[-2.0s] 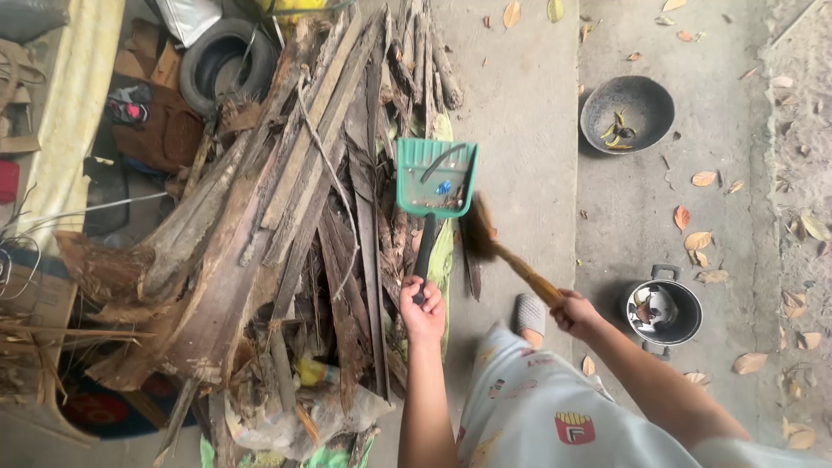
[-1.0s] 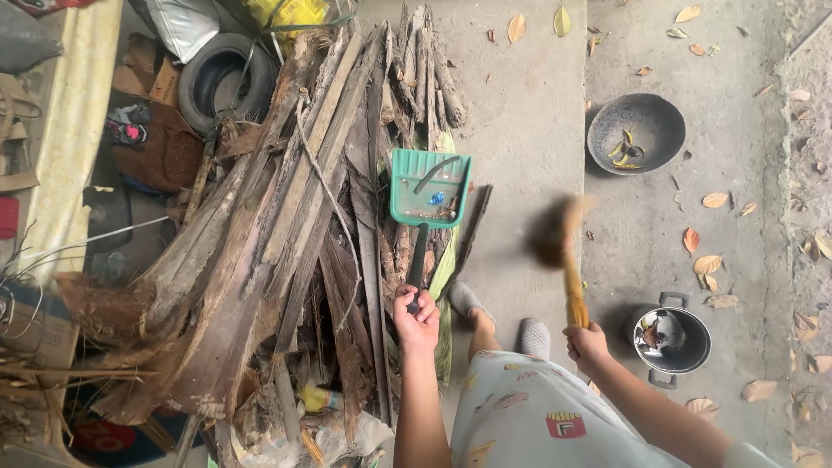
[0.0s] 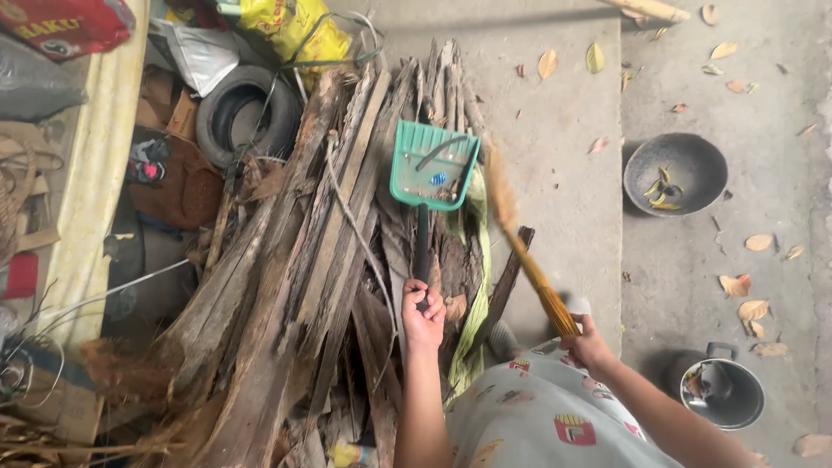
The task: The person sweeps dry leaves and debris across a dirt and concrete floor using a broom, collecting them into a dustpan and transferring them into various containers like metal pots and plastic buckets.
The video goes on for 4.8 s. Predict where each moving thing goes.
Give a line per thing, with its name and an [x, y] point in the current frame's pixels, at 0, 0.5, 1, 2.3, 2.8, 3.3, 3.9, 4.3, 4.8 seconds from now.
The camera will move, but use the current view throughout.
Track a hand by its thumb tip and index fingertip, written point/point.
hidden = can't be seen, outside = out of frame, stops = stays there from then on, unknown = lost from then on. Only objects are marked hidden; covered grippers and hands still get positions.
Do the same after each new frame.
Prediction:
green dustpan with black handle: [432, 177] [481, 133] [523, 67] outside outside outside outside outside outside
straw hand broom: [521, 254] [610, 173] [563, 174] [632, 39] [518, 49] outside outside outside outside
left hand: [420, 292]/[419, 288] [461, 238]/[461, 236] [503, 174]/[502, 172] [448, 42]/[448, 43] [451, 31]/[451, 33] outside outside outside outside
right hand: [562, 344]/[568, 318] [624, 225]/[635, 209] [618, 222]/[620, 205] [616, 82]/[629, 78] [555, 73]/[553, 68] [602, 20]/[623, 14] [645, 8]/[651, 10] outside outside

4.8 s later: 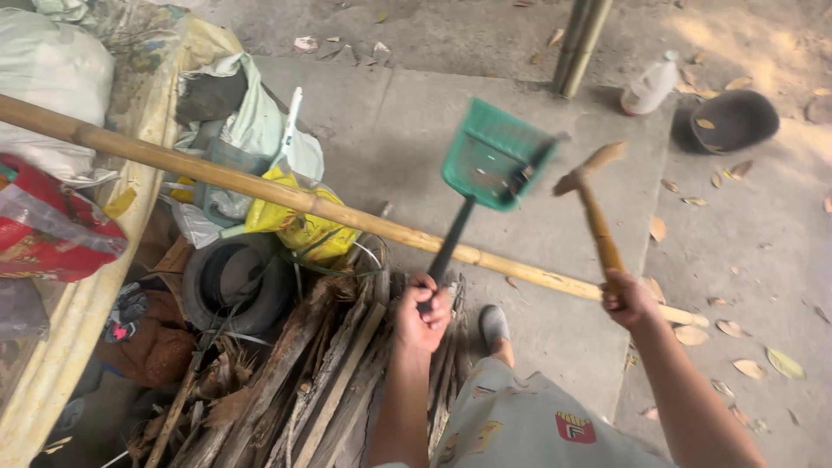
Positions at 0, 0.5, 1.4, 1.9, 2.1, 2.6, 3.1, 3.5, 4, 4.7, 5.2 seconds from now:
green dustpan with black handle: [494, 165] [408, 111] [436, 67] [407, 45] [421, 48] [477, 49] [544, 57] [622, 86] [760, 132] outside outside
straw hand broom: [593, 214] [447, 222] [503, 177] [467, 141] [546, 102] [552, 139] [669, 226] [650, 234] [712, 289] [766, 421] outside
left hand: [426, 292]/[427, 288] [373, 224]/[375, 222] [392, 181]/[396, 177] [410, 153]/[409, 154] [417, 147]/[417, 148] [444, 138]/[447, 137] [471, 148]/[474, 146] [530, 151]/[531, 151] [616, 180]/[618, 180] [790, 251]/[792, 252] outside
right hand: [609, 268]/[609, 274] [487, 251]/[489, 251] [524, 236]/[533, 225] [483, 152]/[485, 155] [553, 126]/[558, 121] [554, 205]/[569, 189] [641, 261]/[651, 262] [613, 298]/[634, 300] [663, 332]/[678, 340] [736, 465]/outside outside

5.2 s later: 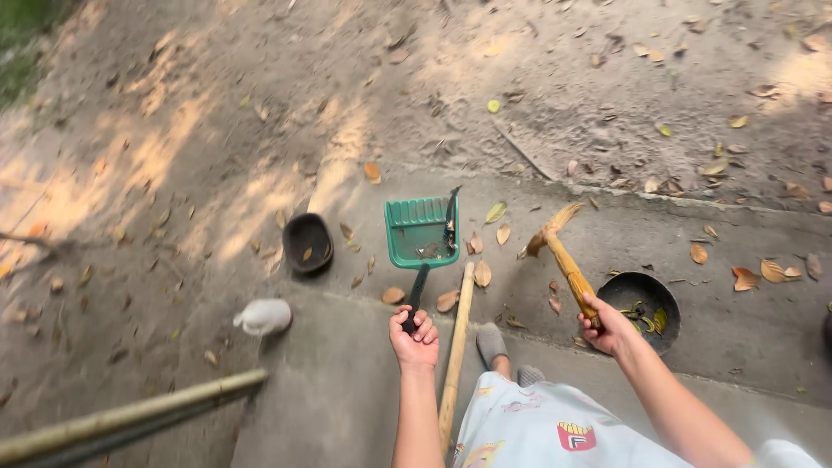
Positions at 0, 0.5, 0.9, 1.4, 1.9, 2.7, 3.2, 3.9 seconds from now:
green dustpan with black handle: [422, 239] [426, 201] [407, 194] [390, 189] [360, 182] [327, 192] [331, 217] [359, 241]
straw hand broom: [564, 260] [552, 202] [514, 161] [477, 133] [410, 116] [327, 111] [322, 144] [332, 164]
left hand: [404, 313]/[405, 311] [398, 261]/[399, 260] [400, 240]/[401, 239] [400, 235]/[401, 233] [362, 215]/[363, 216] [350, 222]/[350, 219] [382, 225]/[381, 225] [408, 235]/[407, 236]
right hand: [583, 292]/[582, 304] [573, 255]/[565, 255] [548, 195]/[547, 196] [519, 150]/[521, 144] [440, 120]/[442, 120] [351, 106]/[354, 107] [353, 136]/[350, 133] [348, 117]/[337, 132]

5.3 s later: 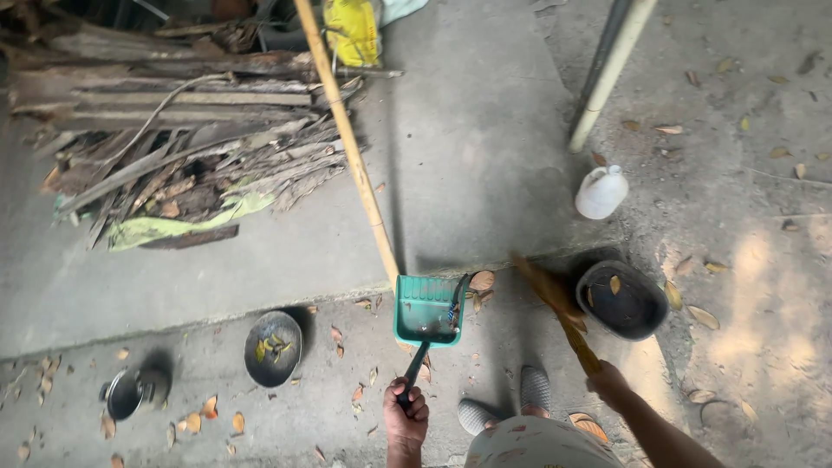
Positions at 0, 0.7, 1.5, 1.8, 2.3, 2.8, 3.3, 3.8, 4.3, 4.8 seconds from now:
green dustpan with black handle: [428, 319] [390, 347] [329, 414] [334, 421] [351, 387] [369, 397] [382, 449] [373, 461] [369, 415] outside
straw hand broom: [568, 325] [552, 316] [478, 323] [537, 309] [514, 325] [485, 353] [488, 333] [477, 355] [540, 358] [392, 418]
left hand: [401, 383]/[402, 382] [363, 421]/[366, 421] outside outside outside outside outside outside outside outside
right hand: [587, 387]/[585, 365] [576, 373]/[576, 356] [541, 353]/[529, 330] [542, 347]/[541, 324] [597, 341]/[571, 315] [549, 349]/[532, 332] [524, 351]/[522, 346] [559, 366]/[541, 349] [542, 382]/[552, 384] [442, 413]/[439, 409]

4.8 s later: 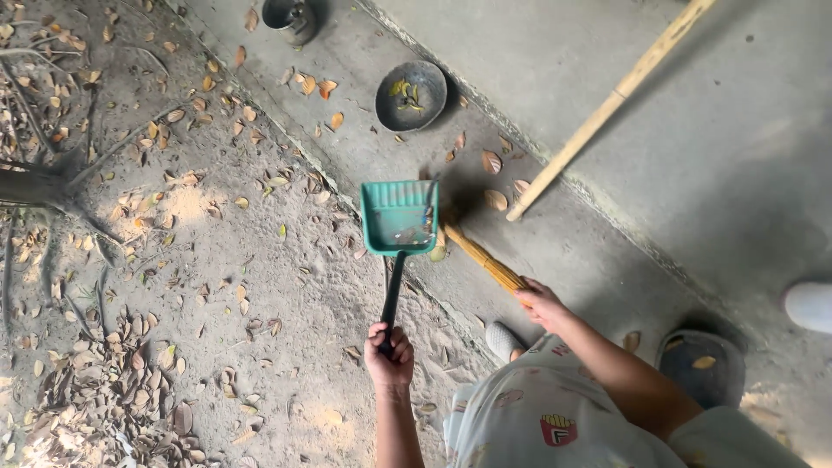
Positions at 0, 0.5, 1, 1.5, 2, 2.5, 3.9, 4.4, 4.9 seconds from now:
green dustpan with black handle: [399, 226] [396, 222] [391, 208] [375, 223] [349, 241] [316, 249] [304, 245] [299, 203] [303, 156]
straw hand broom: [476, 252] [521, 175] [502, 133] [451, 155] [461, 199] [391, 168] [374, 213] [325, 104] [349, 62]
left hand: [379, 333]/[381, 328] [386, 316]/[388, 312] [392, 286]/[393, 281] [383, 299]/[383, 294] [339, 307]/[340, 304] [302, 328]/[303, 323] [290, 308]/[290, 304] [293, 246]/[294, 242] [279, 193]/[280, 190]
right hand: [517, 292]/[514, 286] [537, 204]/[538, 200] [546, 167]/[543, 160] [508, 162]/[503, 158] [486, 208]/[494, 209] [439, 184]/[437, 199] [418, 202]/[421, 205] [367, 130]/[371, 122] [411, 95]/[413, 88]

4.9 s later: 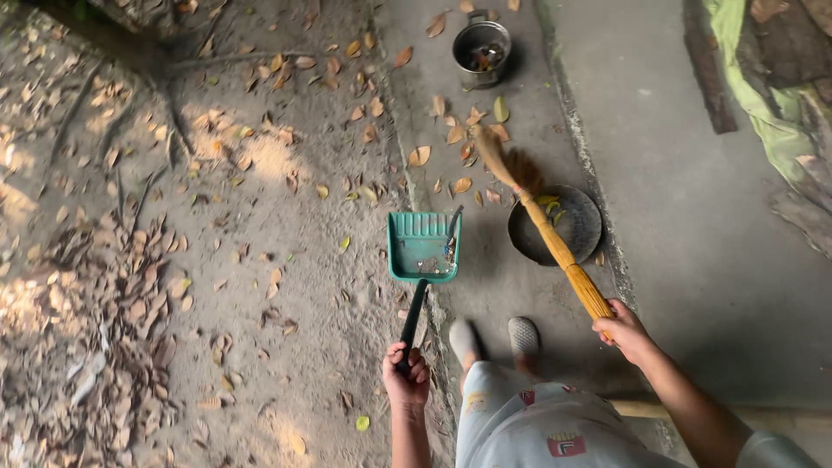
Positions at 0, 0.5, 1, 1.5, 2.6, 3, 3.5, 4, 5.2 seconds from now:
green dustpan with black handle: [424, 255] [441, 208] [447, 177] stops
straw hand broom: [541, 225] [554, 186] [544, 167] [557, 177] [584, 185] [600, 188] [598, 201] [649, 242] [563, 251]
round dark gray basin: [555, 225] [555, 225] [555, 225] [555, 225] [553, 215] [508, 202] [542, 215] [619, 296] [610, 286]
left hand: [397, 352]/[400, 347] [401, 242]/[403, 242] [423, 183]/[426, 181] [424, 200]/[435, 204] [518, 228]/[522, 230] [467, 206]/[469, 206] [522, 235]/[523, 233] [618, 328]/[639, 311] [433, 177]/[443, 179]
right hand: [593, 325]/[595, 307] [567, 281]/[576, 271] [539, 265]/[548, 256] [549, 278]/[560, 263] [553, 272]/[571, 259] [548, 274]/[565, 263] [551, 301]/[574, 287] [580, 346]/[610, 337] [551, 341]/[561, 326]

